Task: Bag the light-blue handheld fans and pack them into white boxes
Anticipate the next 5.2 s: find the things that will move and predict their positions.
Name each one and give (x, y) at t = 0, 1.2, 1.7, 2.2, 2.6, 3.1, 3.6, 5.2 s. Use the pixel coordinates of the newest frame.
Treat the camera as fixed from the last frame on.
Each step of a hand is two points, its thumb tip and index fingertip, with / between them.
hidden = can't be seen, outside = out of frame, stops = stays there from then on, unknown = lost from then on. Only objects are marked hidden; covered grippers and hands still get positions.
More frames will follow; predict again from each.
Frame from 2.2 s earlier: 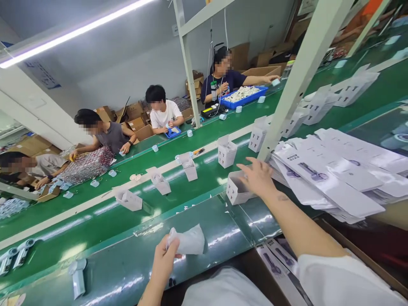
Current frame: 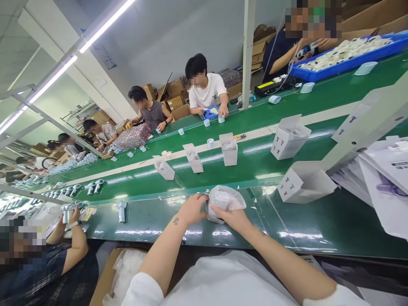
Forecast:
light-blue fan in a translucent bag: (220, 202) (195, 208) (169, 190) (158, 174) (166, 170) stops
white fan box: (224, 206) (197, 210) (168, 187) (158, 175) (167, 171) stops
light-blue handheld fan: (121, 211) (121, 211) (121, 211) (121, 211) (120, 212) (132, 242) (127, 282) (138, 299)
left hand: (207, 216)/(210, 201) (202, 215)/(201, 209) unknown
right hand: (212, 206)/(211, 196) (209, 225)/(204, 207) (158, 194)/(156, 183) (146, 181)/(146, 172) (147, 193)/(152, 189) (133, 240)/(137, 243) (130, 281)/(136, 281) (137, 299)/(147, 296)

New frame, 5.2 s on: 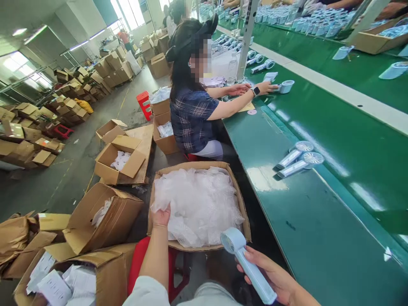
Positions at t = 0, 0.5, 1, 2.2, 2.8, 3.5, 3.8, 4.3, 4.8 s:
light-blue handheld fan: (247, 263) (235, 252) (226, 243) outside outside outside outside outside outside
crumpled translucent plastic bag: (162, 198) (93, 208) (100, 216) (100, 216) hidden hidden hidden hidden hidden
translucent plastic bag: hidden hidden (180, 226) (270, 272) (307, 282) outside outside outside outside
left hand: (156, 198)/(159, 192) (106, 211)/(114, 211) (196, 247)/(190, 233) (272, 270)/(257, 249) (294, 285)/(282, 270) outside outside outside outside

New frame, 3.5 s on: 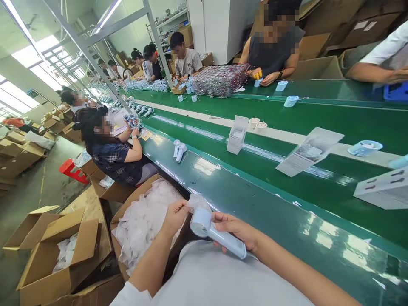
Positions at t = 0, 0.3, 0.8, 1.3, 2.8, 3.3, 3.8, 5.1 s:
light-blue handheld fan: (215, 232) (218, 217) (222, 220) (243, 222) outside (304, 206) (291, 220) (218, 133)
white fan box: hidden hidden hidden outside hidden hidden (288, 217) (219, 132)
translucent plastic bag: (198, 205) (204, 198) (210, 197) (228, 192) outside (298, 204) (290, 219) (218, 133)
left hand: (193, 205)/(194, 210) (195, 206)/(195, 208) (201, 199)/(204, 198) (233, 215)/(233, 217) (380, 256)/(356, 235) (280, 217)/(283, 203) (282, 223)/(278, 207) (152, 213)/(152, 218)
right hand: (215, 228)/(207, 221) (217, 211)/(214, 205) (220, 209)/(223, 208) (240, 210)/(240, 212) unknown

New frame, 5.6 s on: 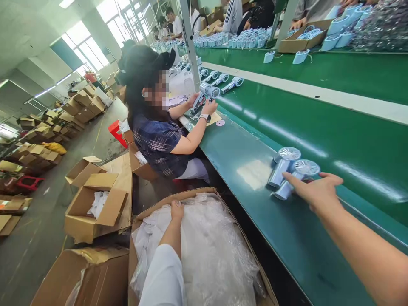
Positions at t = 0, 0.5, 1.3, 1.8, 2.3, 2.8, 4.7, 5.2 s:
light-blue handheld fan: (297, 178) (330, 258) hidden hidden hidden hidden hidden hidden
translucent plastic bag: hidden (192, 229) outside hidden hidden hidden hidden hidden
left hand: (182, 204)/(179, 203) (195, 229)/(192, 223) outside unknown

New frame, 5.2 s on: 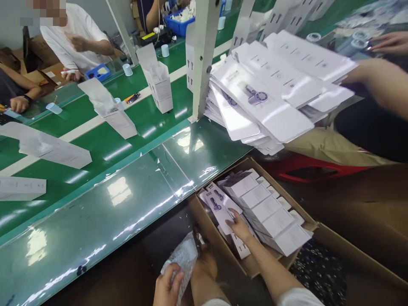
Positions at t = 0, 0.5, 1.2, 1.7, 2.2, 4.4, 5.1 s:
light-blue handheld fan: (182, 262) outside outside (1, 282) (56, 260) hidden hidden
translucent plastic bag: (180, 263) outside outside (1, 282) (52, 261) hidden hidden
white fan box: (219, 208) (207, 226) (122, 204) (120, 212) (116, 225) hidden (14, 191)
left hand: (182, 272)/(180, 272) outside outside (2, 289)/(20, 281) (12, 284)/(32, 269) outside outside

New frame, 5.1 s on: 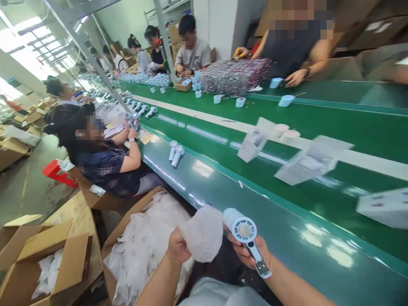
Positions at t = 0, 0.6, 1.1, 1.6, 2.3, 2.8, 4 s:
translucent plastic bag: (203, 233) outside outside outside outside outside outside
left hand: (192, 233)/(198, 237) outside outside outside outside outside outside
right hand: (252, 237)/(236, 237) outside unknown

